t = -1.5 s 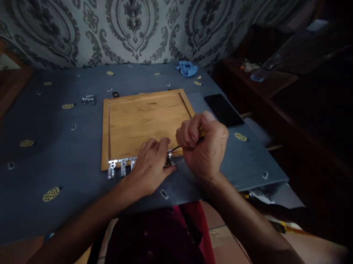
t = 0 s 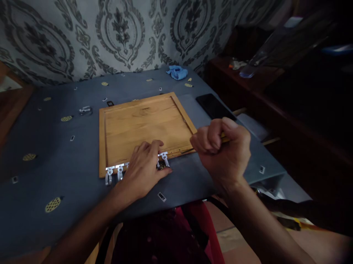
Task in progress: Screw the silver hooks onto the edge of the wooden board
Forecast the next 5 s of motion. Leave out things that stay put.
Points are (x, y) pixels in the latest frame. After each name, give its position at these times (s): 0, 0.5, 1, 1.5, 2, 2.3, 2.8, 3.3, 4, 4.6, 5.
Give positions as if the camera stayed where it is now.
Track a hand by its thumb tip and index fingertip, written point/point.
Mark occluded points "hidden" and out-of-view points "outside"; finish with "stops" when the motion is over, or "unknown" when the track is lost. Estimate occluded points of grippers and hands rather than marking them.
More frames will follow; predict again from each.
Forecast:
yellow-handled screwdriver: (208, 144) (203, 151) (186, 144) (176, 144) (167, 143) (166, 145) (169, 143) (176, 145) (170, 144) stops
left hand: (167, 168)/(164, 148) (165, 167)/(165, 148) (165, 165)/(164, 149) (165, 166)/(163, 151) (166, 166)/(163, 150) (166, 166)/(163, 151) (166, 166)/(163, 152) (165, 166)/(163, 152) (166, 166)/(163, 152) (165, 166)/(163, 154) (166, 165)/(163, 155)
right hand: (218, 115)/(222, 151) (214, 129)/(214, 163) (196, 113)/(198, 150) (178, 117)/(178, 145) (163, 113)/(180, 141) (163, 112)/(176, 146) (170, 110)/(180, 146) (182, 110)/(188, 148) (162, 119)/(174, 142) (167, 113)/(178, 144) (174, 112)/(177, 146)

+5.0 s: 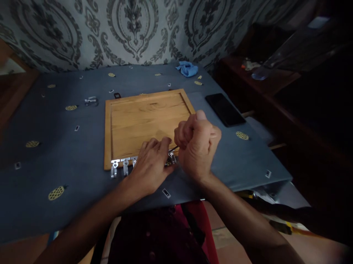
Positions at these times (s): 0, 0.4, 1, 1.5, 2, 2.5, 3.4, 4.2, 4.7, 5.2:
yellow-handled screwdriver: (186, 142) (199, 139) (191, 142) (191, 142) (180, 142) (184, 137) (205, 138) (207, 126) (168, 122) (164, 121)
left hand: (173, 162)/(171, 152) (172, 163)/(171, 149) (171, 163)/(170, 152) (172, 163)/(170, 152) (174, 163)/(172, 149) (172, 163)/(172, 149) (172, 164)/(171, 150) (161, 147)/(159, 136) (106, 141)/(100, 138) (65, 134)/(60, 134)
right hand: (198, 106)/(193, 143) (213, 99)/(210, 141) (196, 108)/(203, 144) (196, 110)/(201, 145) (176, 116)/(194, 144) (180, 113)/(177, 130) (204, 108)/(211, 137) (225, 100)/(221, 118) (180, 103)/(179, 107) (206, 95)/(204, 97)

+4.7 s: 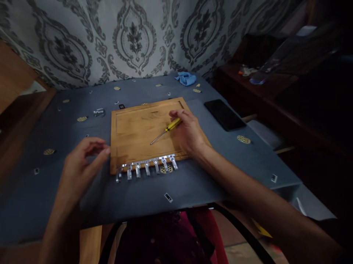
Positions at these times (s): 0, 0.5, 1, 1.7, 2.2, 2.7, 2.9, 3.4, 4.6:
silver hook: hidden hidden (99, 112) (99, 113) (103, 115) (108, 117) (129, 125) (145, 142) (185, 157)
left hand: (112, 147)/(107, 144) (78, 142)/(74, 142) (95, 119)/(91, 114) (98, 120)/(94, 115) (94, 121)/(91, 116) (105, 116)/(106, 114) (124, 125)/(122, 124) (143, 138)/(140, 136) (173, 168)/(176, 147)
right hand: (177, 111)/(177, 115) (201, 103)/(199, 105) (201, 103)/(198, 105) (200, 103)/(199, 106) (198, 103)/(199, 106) (185, 110)/(184, 114) (166, 131)/(162, 129) (151, 148)/(151, 152) (187, 160)/(188, 169)

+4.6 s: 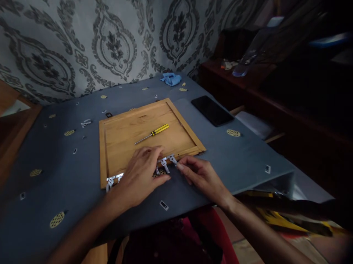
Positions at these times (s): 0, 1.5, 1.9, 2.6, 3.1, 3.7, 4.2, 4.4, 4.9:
left hand: (164, 174)/(164, 151) (174, 172)/(173, 151) (174, 169)/(173, 154) (174, 170)/(172, 150) (175, 170)/(172, 151) (174, 170)/(172, 151) (175, 173)/(169, 146) (172, 174)/(166, 147) (168, 172)/(167, 149)
right hand: (175, 164)/(179, 172) (175, 165)/(180, 175) (176, 165)/(181, 176) (182, 163)/(181, 170) (182, 164)/(172, 157) (186, 168)/(173, 165) stops

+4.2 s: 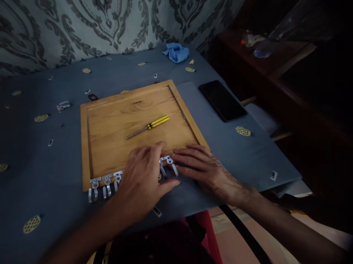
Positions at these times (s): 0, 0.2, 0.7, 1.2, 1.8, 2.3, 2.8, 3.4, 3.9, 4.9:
left hand: (171, 177)/(167, 147) (167, 178)/(164, 147) (164, 175)/(165, 149) (163, 173)/(165, 150) (167, 174)/(168, 151) (171, 171)/(174, 150) (172, 173)/(171, 151) (88, 143)/(87, 135) (64, 138)/(64, 134) (68, 140)/(68, 136)

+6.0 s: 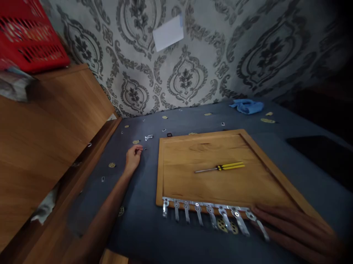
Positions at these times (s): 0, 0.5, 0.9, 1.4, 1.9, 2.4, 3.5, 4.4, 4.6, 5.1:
silver hook: (256, 221) (256, 220) (256, 222) (256, 224) (256, 223) (255, 222) (258, 224) (260, 225) stops
left hand: (145, 148)/(142, 144) (146, 148)/(144, 144) (146, 151)/(144, 147) (140, 155)/(141, 157) (140, 156)/(142, 157) (144, 157)/(144, 157) (242, 205)/(238, 207) (261, 213)/(254, 214) (264, 216)/(255, 215) (261, 218)/(257, 218)

